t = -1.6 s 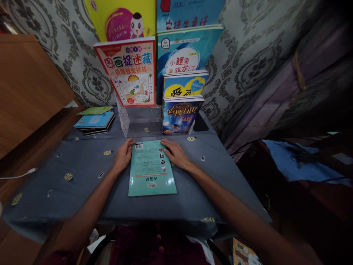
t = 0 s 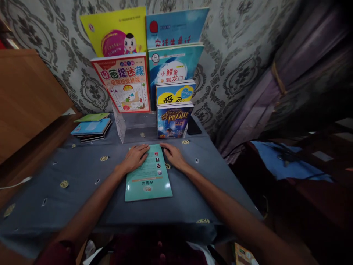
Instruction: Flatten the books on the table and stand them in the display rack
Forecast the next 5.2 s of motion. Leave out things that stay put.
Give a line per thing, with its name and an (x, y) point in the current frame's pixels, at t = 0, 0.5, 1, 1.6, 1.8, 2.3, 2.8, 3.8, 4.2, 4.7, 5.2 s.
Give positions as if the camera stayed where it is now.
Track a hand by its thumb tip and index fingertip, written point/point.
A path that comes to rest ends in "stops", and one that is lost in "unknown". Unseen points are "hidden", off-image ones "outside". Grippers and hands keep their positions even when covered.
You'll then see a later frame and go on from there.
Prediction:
left hand: (146, 154)/(150, 148) (151, 153)/(162, 148) (153, 153)/(163, 150) (152, 159)/(164, 158) (152, 161)/(164, 158) (133, 156)/(137, 150) (130, 157)/(135, 150) (145, 205)/(154, 188) (161, 173)/(165, 161) (163, 181)/(169, 172) (163, 203)/(173, 192)
right hand: (164, 149)/(157, 144) (164, 148)/(159, 140) (164, 149)/(159, 142) (164, 149)/(158, 143) (162, 150)/(157, 145) (158, 154)/(155, 148) (157, 155)/(154, 147) (162, 158)/(156, 151) (165, 153)/(158, 148) (164, 154)/(157, 148) (162, 160)/(157, 153)

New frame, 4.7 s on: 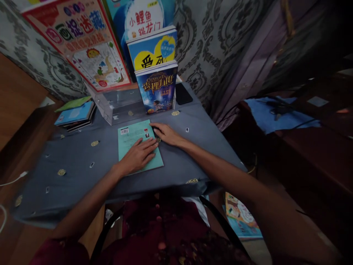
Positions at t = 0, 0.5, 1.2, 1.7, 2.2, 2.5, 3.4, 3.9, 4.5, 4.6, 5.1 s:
left hand: (154, 154)/(160, 145) (155, 173)/(164, 162) (124, 182)/(130, 174) (129, 178)/(131, 168) (119, 163)/(127, 154) (142, 143)/(139, 132) (152, 155)/(156, 140) (159, 146)/(158, 140) (162, 143)/(158, 140) stops
right hand: (154, 129)/(147, 125) (152, 136)/(147, 129) (131, 193)/(124, 175) (161, 180)/(150, 164) (138, 193)/(131, 172) (140, 189)/(133, 172) (125, 192)/(123, 185) unknown

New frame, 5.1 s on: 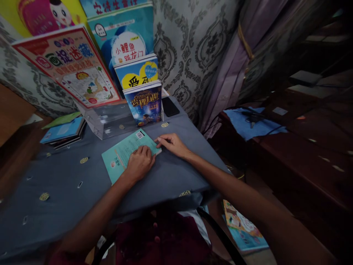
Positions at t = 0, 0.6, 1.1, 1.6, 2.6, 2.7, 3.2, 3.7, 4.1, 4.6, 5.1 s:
left hand: (153, 154)/(149, 153) (153, 157)/(155, 149) (143, 139)/(144, 132) (140, 176)/(146, 164) (116, 193)/(123, 179) (117, 193)/(123, 180) (114, 194)/(120, 185) (106, 178)/(110, 179) (106, 157)/(108, 153) (112, 168)/(112, 168) (122, 162)/(120, 165)
right hand: (156, 138)/(155, 146) (159, 159)/(157, 157) (159, 159)/(157, 158) (160, 160)/(155, 156) (106, 165)/(98, 164) (107, 169)/(99, 167) (120, 189)/(107, 185) (121, 191)/(110, 185) (122, 189)/(116, 187) (147, 152)/(144, 150) (148, 147)/(142, 141)

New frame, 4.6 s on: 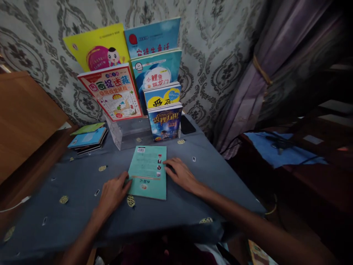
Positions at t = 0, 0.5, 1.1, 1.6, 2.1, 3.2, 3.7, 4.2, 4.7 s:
left hand: (129, 180)/(128, 179) (138, 175)/(136, 178) (160, 151)/(163, 146) (160, 152)/(164, 147) (167, 180)/(173, 174) (136, 155)/(138, 149) (138, 193)/(143, 179) (138, 198)/(145, 187) (138, 197)/(145, 185)
right hand: (165, 168)/(161, 165) (164, 163)/(159, 156) (166, 163)/(162, 151) (165, 162)/(161, 157) (168, 157)/(161, 152) (165, 162)/(158, 159) (164, 163)/(157, 159) (138, 181)/(134, 171) (154, 158)/(152, 149)

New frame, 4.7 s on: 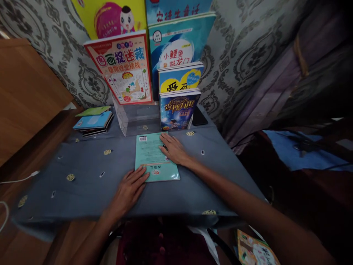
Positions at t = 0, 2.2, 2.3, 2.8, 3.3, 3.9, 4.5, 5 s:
teal Journey to the West paperback book: (155, 156) (156, 140) (157, 141) (154, 159) stops
right hand: (160, 147)/(159, 137) (172, 144)/(165, 145) (171, 146)/(165, 150) (166, 157)/(168, 168) (163, 153)/(160, 154) (165, 142)/(161, 135) stops

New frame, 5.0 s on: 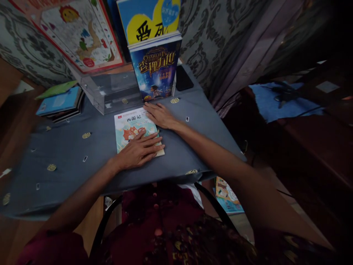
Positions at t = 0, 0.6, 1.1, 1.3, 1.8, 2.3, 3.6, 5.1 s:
left hand: (154, 154)/(165, 149) (150, 158)/(159, 147) (126, 139)/(126, 127) (126, 139)/(126, 128) (125, 138)/(123, 128) (122, 137)/(121, 127) (123, 123)/(126, 118) (149, 138)/(159, 132)
right hand: (145, 113)/(142, 107) (146, 114)/(142, 108) (148, 118)/(145, 111) (148, 118)/(145, 111) (147, 120)/(145, 111) (147, 142)/(145, 129) (153, 116)/(145, 109) (153, 114)/(146, 107)

